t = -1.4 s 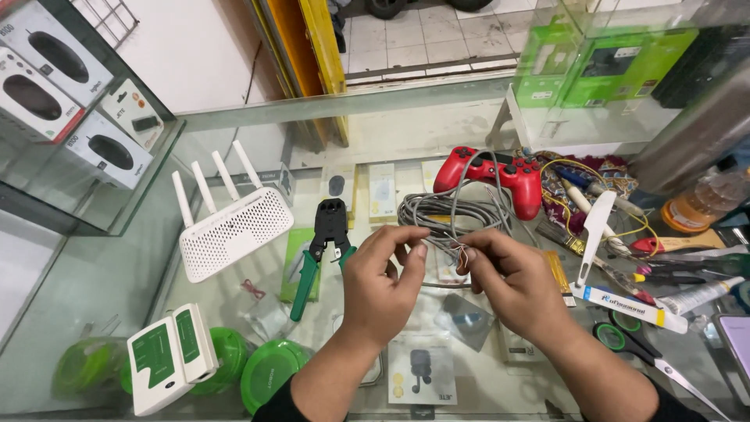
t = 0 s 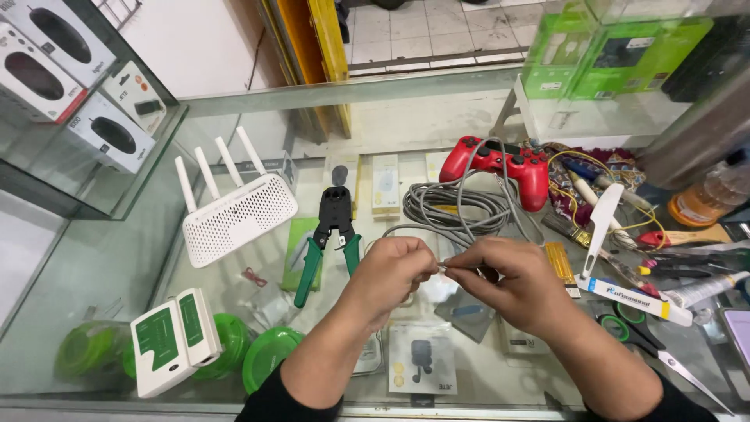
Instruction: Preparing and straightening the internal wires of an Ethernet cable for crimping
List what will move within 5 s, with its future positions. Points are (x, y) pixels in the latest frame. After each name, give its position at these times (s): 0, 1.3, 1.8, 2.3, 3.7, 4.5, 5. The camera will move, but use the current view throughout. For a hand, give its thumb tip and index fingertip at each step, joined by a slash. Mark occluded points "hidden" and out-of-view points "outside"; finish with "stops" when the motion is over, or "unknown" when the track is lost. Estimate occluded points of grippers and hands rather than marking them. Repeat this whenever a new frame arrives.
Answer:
left hand: (436, 264)/(426, 271) (454, 263)/(453, 265) (430, 239)/(435, 245) (424, 247)/(426, 249) (447, 259)/(445, 246) (439, 259)/(444, 256) (432, 255)/(436, 255)
right hand: (449, 269)/(446, 267) (479, 259)/(477, 271) (467, 253)/(459, 240) (460, 262)/(450, 255) (467, 254)/(455, 247) (473, 253)/(464, 244) (474, 261)/(466, 253)

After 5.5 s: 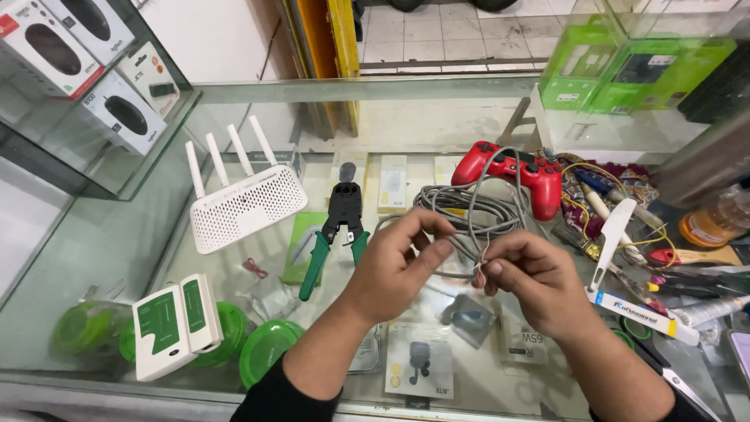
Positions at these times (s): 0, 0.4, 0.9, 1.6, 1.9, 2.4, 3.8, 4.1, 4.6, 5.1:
left hand: (449, 242)/(451, 233) (458, 248)/(460, 251) (476, 273)/(468, 260) (465, 263)/(470, 266) (471, 257)/(479, 253) (462, 244)/(463, 239) (448, 259)/(452, 258) (454, 256)/(457, 258) (470, 250)/(464, 248) (458, 248)/(452, 259)
right hand: (491, 266)/(485, 257) (491, 256)/(484, 247) (507, 255)/(503, 248) (503, 259)/(502, 256) (518, 246)/(519, 241) (486, 258)/(474, 255) (475, 273)/(467, 262) (482, 263)/(472, 256) (476, 261)/(479, 258) (479, 248)/(483, 245)

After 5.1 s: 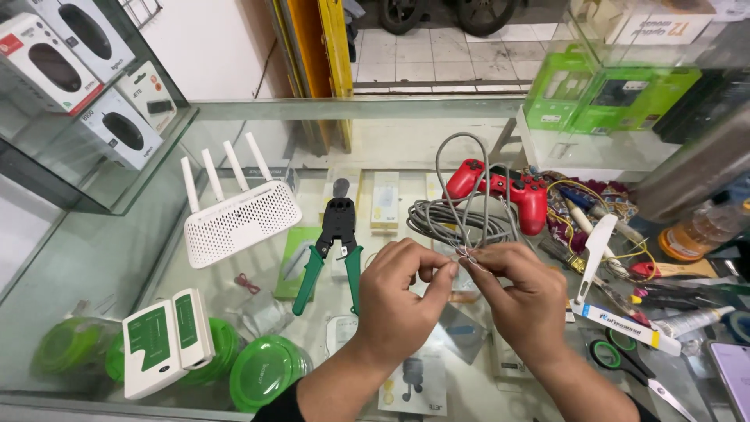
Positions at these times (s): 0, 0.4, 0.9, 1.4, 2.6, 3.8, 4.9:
coiled grey Ethernet cable: (461, 223) (461, 225) (462, 230) (471, 237) (461, 230) (472, 215) (472, 211)
left hand: (450, 264)/(444, 274) (462, 276)/(451, 292) (414, 241)/(417, 250) (359, 215)/(374, 228) (429, 232)/(438, 220) (473, 238)/(469, 221) (471, 236)/(466, 238)
right hand: (470, 263)/(473, 260) (469, 263)/(472, 269) (452, 277)/(455, 270) (505, 388)/(497, 368) (497, 240)/(480, 229) (475, 257)/(458, 252) (479, 252)/(464, 252)

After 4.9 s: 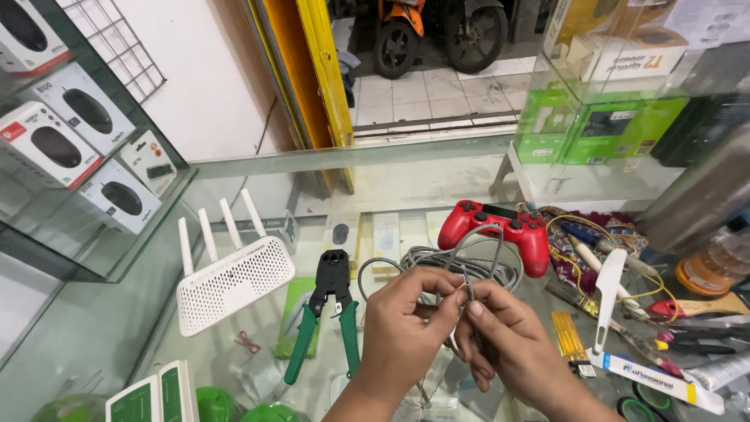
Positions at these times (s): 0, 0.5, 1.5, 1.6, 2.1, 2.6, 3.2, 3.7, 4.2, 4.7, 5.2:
left hand: (458, 294)/(452, 296) (462, 293)/(459, 270) (453, 299)/(458, 284) (441, 287)/(451, 279) (456, 292)/(458, 279) (452, 291)/(457, 286) (452, 291)/(453, 288) (456, 294)/(458, 286) (439, 300)/(459, 281) (440, 301)/(458, 290) (432, 313)/(465, 293)
right hand: (472, 307)/(456, 307) (468, 313)/(451, 300) (469, 308)/(455, 309) (472, 307)/(451, 310) (485, 314)/(467, 328) (488, 310)/(468, 321) (480, 314)/(462, 324) (486, 311)/(468, 323) (482, 319)/(460, 331) (483, 318)/(460, 330) (477, 328)/(455, 340)

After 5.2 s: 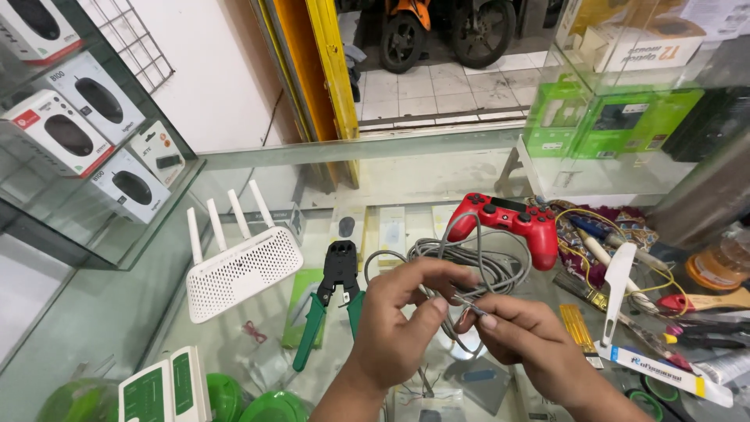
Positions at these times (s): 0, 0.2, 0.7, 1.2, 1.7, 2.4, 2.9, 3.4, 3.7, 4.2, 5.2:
left hand: (442, 302)/(475, 283) (449, 297)/(465, 291) (449, 296)/(464, 293) (470, 299)/(472, 288) (465, 293)/(477, 291) (475, 313)/(478, 317) (473, 313)/(467, 298) (466, 306)/(473, 307) (469, 312)/(470, 317) (476, 312)/(469, 305) (467, 292)/(463, 290)
right hand: (485, 320)/(463, 332) (491, 316)/(466, 327) (496, 313)/(470, 323) (503, 304)/(479, 310) (501, 310)/(476, 319) (490, 342)/(470, 364) (487, 342)/(477, 360) (494, 329)/(476, 341) (492, 333)/(471, 341) (491, 306)/(480, 298) (482, 296)/(476, 277)

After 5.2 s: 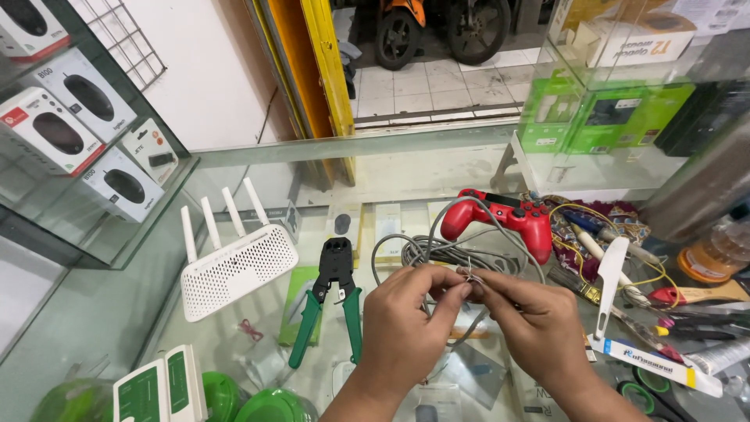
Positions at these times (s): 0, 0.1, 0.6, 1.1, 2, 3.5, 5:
coiled grey Ethernet cable: (459, 258) (461, 257) (462, 257) (462, 264) (445, 272) (458, 270) (454, 263)
left hand: (464, 286)/(459, 285) (465, 288)/(461, 290) (470, 290)/(469, 284) (437, 278)/(454, 266) (334, 315)/(352, 292) (293, 290)/(283, 245) (447, 321)/(447, 324)
right hand: (478, 290)/(472, 272) (482, 287)/(476, 271) (477, 292)/(469, 280) (468, 303)/(456, 297) (462, 304)/(442, 295) (457, 319)/(439, 311) (470, 311)/(446, 299)

